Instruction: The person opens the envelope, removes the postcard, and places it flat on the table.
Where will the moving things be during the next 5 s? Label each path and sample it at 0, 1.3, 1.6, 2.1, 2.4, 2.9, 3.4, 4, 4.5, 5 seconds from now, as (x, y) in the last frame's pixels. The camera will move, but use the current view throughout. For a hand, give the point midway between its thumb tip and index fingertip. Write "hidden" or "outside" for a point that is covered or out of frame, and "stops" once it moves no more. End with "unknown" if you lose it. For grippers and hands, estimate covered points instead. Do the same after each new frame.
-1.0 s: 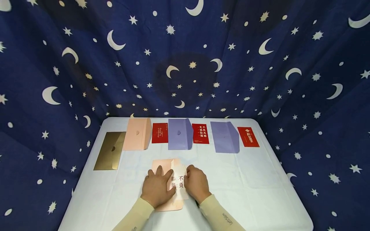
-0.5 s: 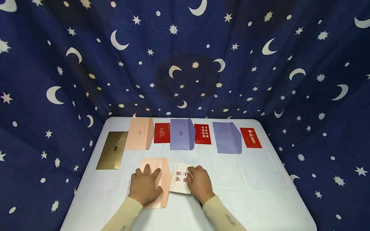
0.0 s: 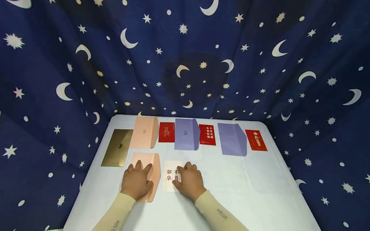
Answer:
gold envelope: (117, 148) (117, 148) (117, 148) (117, 150) (115, 151) (113, 153) (112, 155) (114, 155) (114, 156) (115, 159)
left hand: (156, 173) (151, 171) (139, 157) (125, 153) (124, 154) (123, 154) (122, 156) (120, 158) (118, 160) (120, 159)
right hand: (182, 176) (192, 181) (199, 187) (200, 188) (200, 188) (199, 190) (200, 193) (199, 191) stops

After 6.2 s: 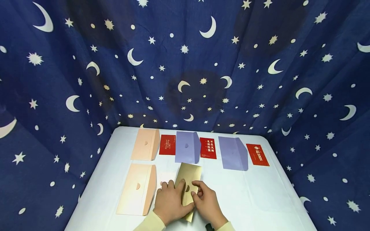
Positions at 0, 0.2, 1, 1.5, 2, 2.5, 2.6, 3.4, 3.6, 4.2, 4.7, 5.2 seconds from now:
gold envelope: (186, 191) (189, 193) (193, 199) (193, 199) (193, 199) (194, 200) stops
left hand: (195, 193) (197, 197) (201, 204) (201, 205) (201, 206) (201, 207) (201, 207) (207, 202) (213, 199) (215, 200) (213, 198) (213, 195)
right hand: (198, 188) (201, 190) (202, 195) (201, 196) (202, 195) (215, 194) (216, 194) (218, 197) (218, 198) (218, 198) (215, 195) (214, 193)

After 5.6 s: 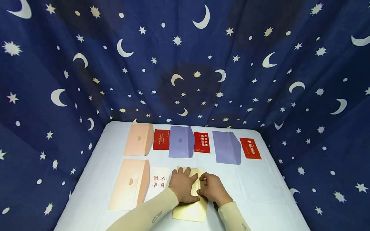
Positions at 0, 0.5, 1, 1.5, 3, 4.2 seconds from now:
red postcard with white characters: hidden hidden hidden hidden (211, 187) (221, 188)
right hand: (205, 186) (206, 187) (205, 186) (206, 186) (225, 181) (235, 183)

